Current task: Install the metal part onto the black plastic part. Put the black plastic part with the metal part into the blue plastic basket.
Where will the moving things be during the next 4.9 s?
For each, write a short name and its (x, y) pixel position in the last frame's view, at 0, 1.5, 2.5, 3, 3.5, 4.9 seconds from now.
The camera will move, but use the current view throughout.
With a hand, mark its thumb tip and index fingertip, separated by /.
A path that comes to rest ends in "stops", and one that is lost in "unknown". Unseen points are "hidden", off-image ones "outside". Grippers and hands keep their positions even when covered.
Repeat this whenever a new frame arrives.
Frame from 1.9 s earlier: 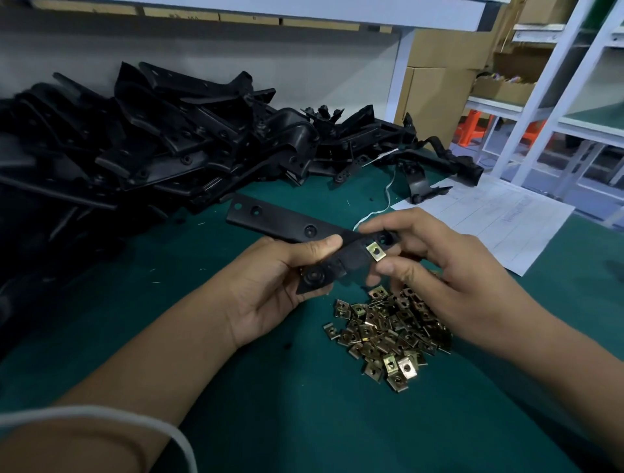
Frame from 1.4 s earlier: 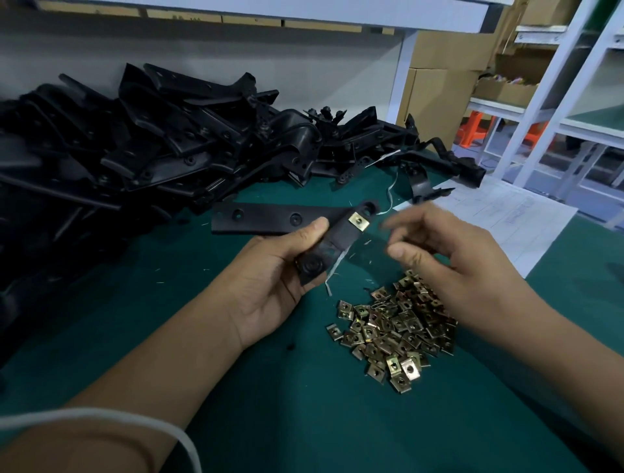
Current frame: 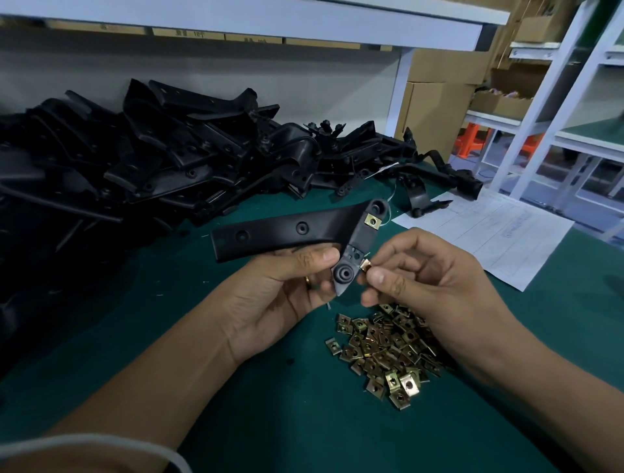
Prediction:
left hand: (335, 260)/(349, 254) (350, 260)/(348, 258) unknown
right hand: (374, 276)/(376, 266) (352, 274)/(362, 285) unknown

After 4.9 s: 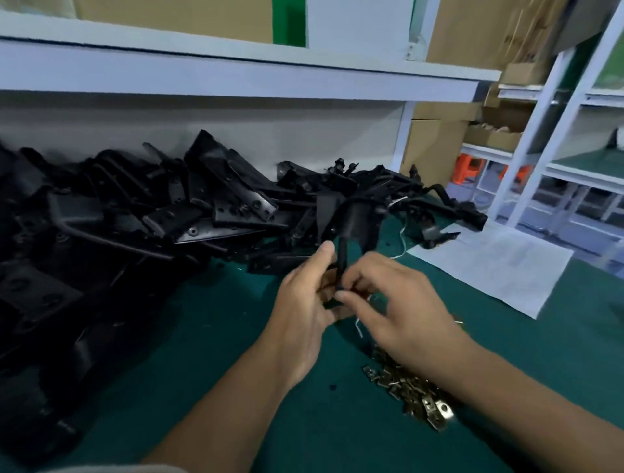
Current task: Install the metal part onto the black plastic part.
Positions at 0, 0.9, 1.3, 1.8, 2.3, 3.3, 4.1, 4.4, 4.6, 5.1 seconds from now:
black angled plastic part: (353, 229) (293, 276) (350, 243) (337, 250) (385, 287) (383, 294) (399, 311) (397, 314) (398, 310) (401, 301)
brass metal clip: hidden hidden hidden hidden hidden (394, 277) (406, 294) (403, 296) (403, 295) (404, 291)
left hand: (331, 246)/(350, 267) (295, 250)/(318, 243) (385, 263)/(360, 277) (375, 260)/(355, 289) (425, 320)/(386, 328) (410, 336)/(385, 302) (416, 360)/(406, 306) (416, 368)/(400, 316) (416, 355)/(390, 311) (417, 350)/(392, 315)
right hand: (339, 294)/(346, 292) (430, 309)/(423, 305) (430, 314)/(436, 312) (439, 314)/(445, 311) (406, 273)/(412, 274) (405, 285)/(396, 265) (421, 301)/(400, 303) (410, 298)/(402, 306) (394, 283)/(412, 308) (428, 271)/(422, 296)

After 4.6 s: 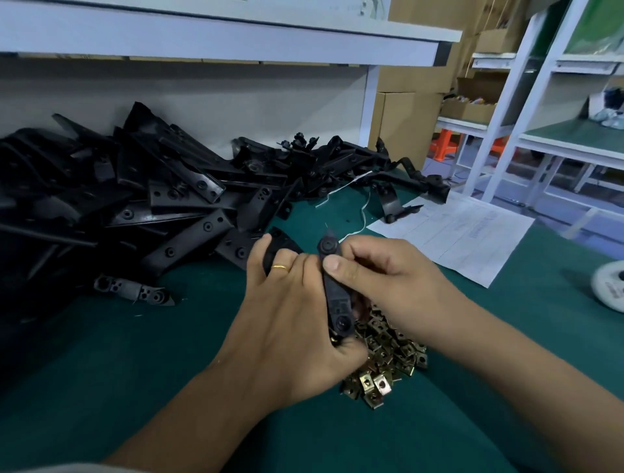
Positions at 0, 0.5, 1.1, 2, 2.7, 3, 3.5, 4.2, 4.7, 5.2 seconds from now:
black angled plastic part: (335, 287) (338, 277) (330, 279) (301, 259) (310, 265) (311, 263) (316, 269) (313, 263) (306, 265) (326, 284)
brass metal clip: (336, 270) (337, 266) (337, 261) (297, 239) (307, 250) (307, 246) (313, 252) (310, 245) (303, 249) (326, 265)
brass metal clip: hidden hidden hidden hidden hidden (332, 266) (333, 279) (331, 279) (318, 280) (327, 309)
left hand: (353, 332)/(332, 288) (353, 327)/(329, 292) (339, 327)/(318, 284) (327, 298)/(306, 276) (340, 301)/(312, 277) (337, 302)/(309, 279) (338, 309)/(314, 281) (336, 300)/(305, 273) (333, 295)/(292, 278) (346, 319)/(314, 278)
right hand: (327, 258)/(350, 284) (363, 243)/(360, 270) (345, 256)/(347, 285) (348, 249)/(351, 283) (351, 272)/(351, 269) (344, 279)/(332, 261) (343, 276)/(337, 286) (335, 268)/(337, 290) (320, 270)/(329, 293) (327, 307)/(341, 316)

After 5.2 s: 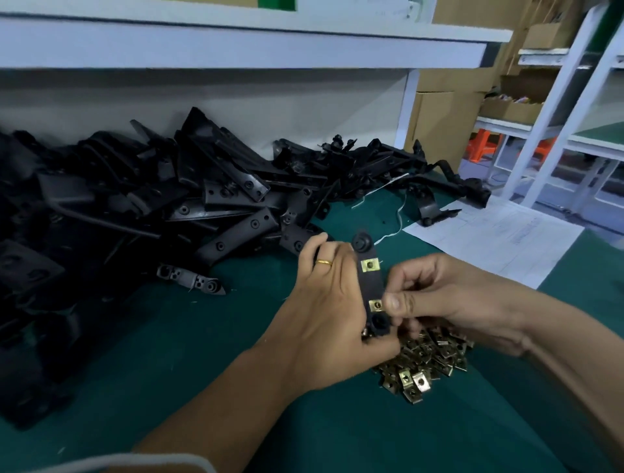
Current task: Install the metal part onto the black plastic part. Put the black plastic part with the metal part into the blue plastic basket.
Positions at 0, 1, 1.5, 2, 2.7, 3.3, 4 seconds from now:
black angled plastic part: hidden hidden hidden hidden (329, 249) (272, 226) (329, 225)

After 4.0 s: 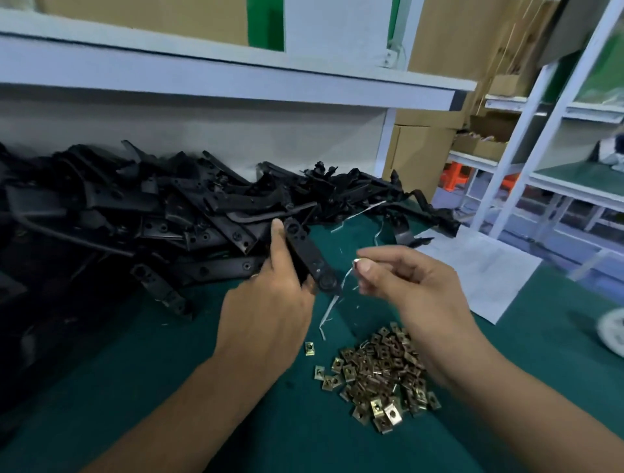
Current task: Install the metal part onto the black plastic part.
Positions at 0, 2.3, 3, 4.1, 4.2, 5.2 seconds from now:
black angled plastic part: (306, 254) (298, 303) (299, 300) (304, 301) (305, 300) (315, 308)
brass metal clip: (357, 262) (313, 280) (311, 280) (315, 282) (316, 283) (332, 291)
brass metal clip: (309, 348) (309, 348) (316, 356) (314, 309) (315, 309) (312, 317)
left hand: (311, 275)/(274, 211) (295, 302)/(286, 305) (295, 304)/(281, 319) (300, 318)/(290, 313) (299, 316)/(290, 312) (315, 321)/(298, 331)
right hand: (364, 265)/(361, 256) (331, 364)/(335, 355) (312, 361)/(323, 355) (323, 314)/(317, 315) (324, 315)/(318, 315) (321, 320)/(321, 329)

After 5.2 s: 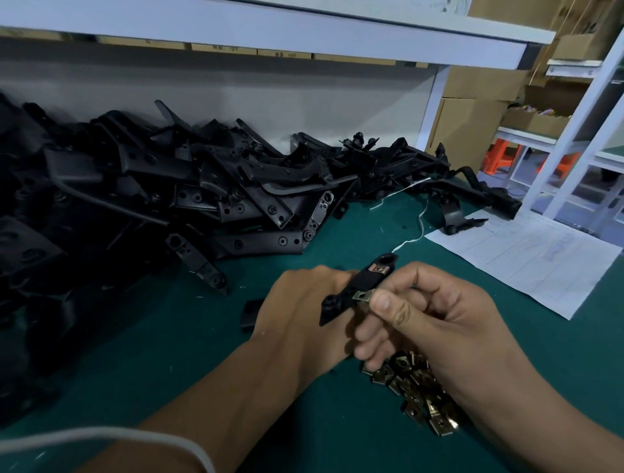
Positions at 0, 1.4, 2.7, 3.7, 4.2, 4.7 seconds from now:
black angled plastic part: (359, 287) (348, 277) (355, 277) (360, 276) (364, 286) (373, 296)
brass metal clip: (379, 268) (362, 253) (367, 251) (372, 253) (380, 262) (394, 274)
brass metal clip: (363, 295) (365, 301) (372, 293) (369, 294) (366, 303) (359, 312)
left hand: (357, 301)/(341, 311) (332, 279)/(319, 277) (357, 274)/(332, 287) (344, 287)/(330, 283) (350, 291)/(339, 288) (367, 311)/(368, 295)
right hand: (375, 299)/(372, 310) (376, 304)/(362, 333) (382, 288)/(366, 326) (381, 295)/(362, 331) (378, 299)/(370, 344) (371, 312)/(365, 352)

